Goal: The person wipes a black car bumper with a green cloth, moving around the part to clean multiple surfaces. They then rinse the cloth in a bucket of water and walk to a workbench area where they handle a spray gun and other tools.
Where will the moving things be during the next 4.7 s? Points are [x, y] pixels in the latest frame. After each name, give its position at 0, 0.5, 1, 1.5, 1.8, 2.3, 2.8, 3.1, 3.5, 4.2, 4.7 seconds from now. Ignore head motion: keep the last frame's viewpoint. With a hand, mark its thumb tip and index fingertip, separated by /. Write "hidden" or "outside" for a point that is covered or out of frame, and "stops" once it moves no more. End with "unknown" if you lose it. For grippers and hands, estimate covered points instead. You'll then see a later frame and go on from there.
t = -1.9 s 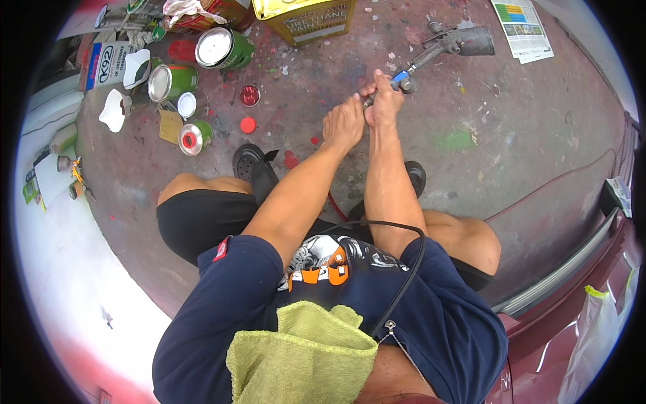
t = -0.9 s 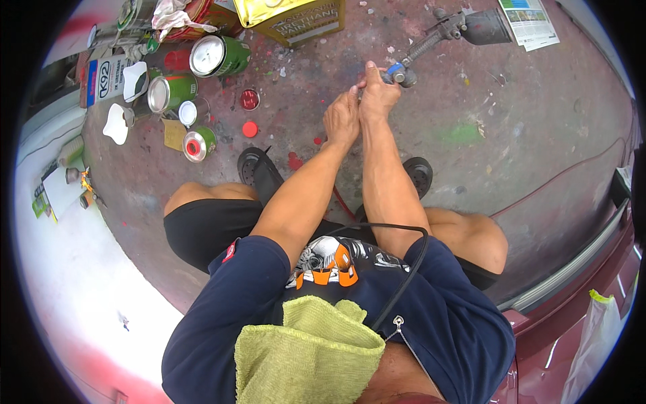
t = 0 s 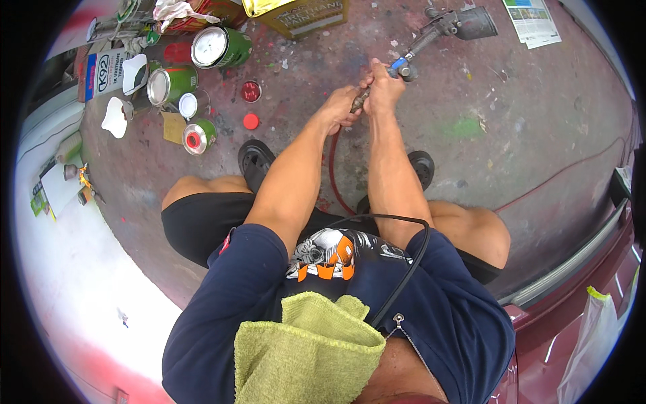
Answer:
grey spray gun with paint cup: [440, 28] [442, 28] [445, 25] [446, 25] [448, 25] [449, 25] [445, 34] [432, 28] [420, 19] [416, 14] [412, 9]
red air hose: [332, 174] [338, 176] [338, 176] [333, 172] [339, 181] [339, 185] [335, 190] [334, 195] [332, 193] [332, 188] [336, 193]
left hand: [359, 84]/[358, 101] [364, 95]/[362, 96] [359, 86]/[366, 102] [355, 86]/[359, 98] [350, 80]/[350, 89] [353, 80]/[352, 87] [351, 78]/[350, 89] [343, 81]/[343, 94] [333, 83]/[335, 96] [338, 81]/[339, 88] [334, 82]/[339, 95]
right hand: [374, 58]/[380, 65] [378, 56]/[382, 62] [379, 53]/[386, 59] [376, 54]/[384, 59] [371, 51]/[377, 60] [373, 54]/[379, 62] [371, 60]/[375, 67] [361, 63]/[364, 69] [349, 62]/[354, 68] [349, 56]/[355, 63] [348, 57]/[354, 62]

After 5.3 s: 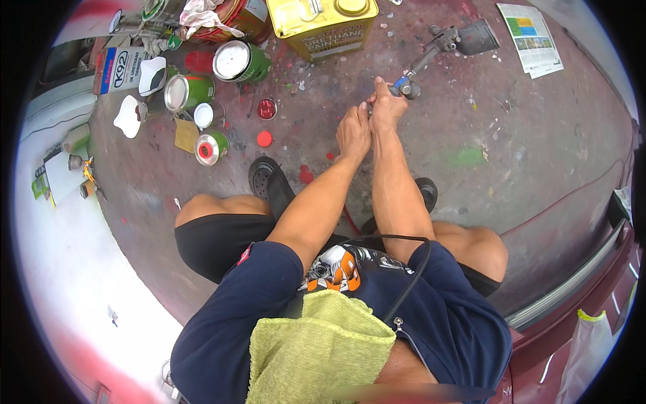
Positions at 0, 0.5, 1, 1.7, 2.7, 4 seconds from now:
grey spray gun with paint cup: [441, 43] [437, 36] [442, 39] [438, 48] [459, 42] [420, 43]
red air hose: [347, 215] [341, 191] [345, 192] [341, 197] [329, 199] [321, 186]
left hand: [360, 107]/[361, 117] [357, 106]/[364, 116] [372, 116]/[373, 118] [369, 124]/[368, 122] [334, 132]/[328, 119] [322, 119]/[311, 116]
right hand: [377, 78]/[382, 85] [373, 78]/[378, 83] [382, 77]/[385, 82] [380, 83]/[384, 92] [398, 74]/[402, 79] [363, 81]/[365, 96]

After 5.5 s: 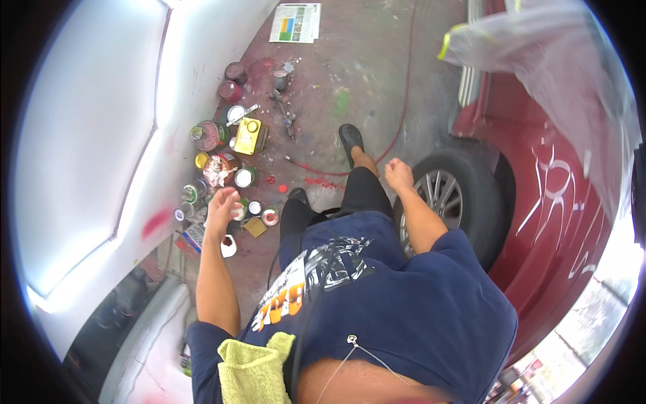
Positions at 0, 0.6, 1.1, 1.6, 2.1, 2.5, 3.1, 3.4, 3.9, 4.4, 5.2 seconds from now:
left hand: [235, 194]/[234, 191] [280, 193]/[274, 189] [363, 278]/[359, 273] [399, 367]/[399, 362] [431, 384]/[431, 379] [461, 367]/[461, 363] [498, 347]/[496, 344] [511, 326]/[511, 323] [523, 308]/[522, 307] [557, 286]/[556, 284] [556, 292]/[554, 290]
right hand: [386, 167]/[388, 168] [354, 300]/[353, 300] [342, 346]/[340, 343] [354, 369]/[351, 367] [353, 374]/[350, 374] [411, 378]/[409, 378] [472, 360]/[469, 360] [465, 354]/[460, 355] [520, 333]/[518, 334] [528, 313]/[524, 314] [551, 280]/[550, 279]

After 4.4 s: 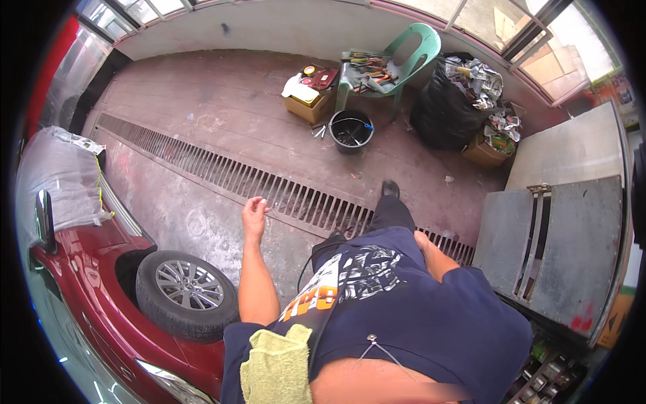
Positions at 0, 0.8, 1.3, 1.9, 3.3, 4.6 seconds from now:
left hand: [265, 205]/[264, 204] [306, 177]/[302, 184] [333, 174]/[328, 182] [331, 153]/[324, 162] [348, 183]/[343, 189] [363, 218]/[360, 224]
right hand: [409, 233]/[414, 235] [379, 78]/[379, 79] [366, 77]/[364, 64] [371, 82]/[366, 71] [395, 137]/[393, 137] [393, 148]/[392, 149]

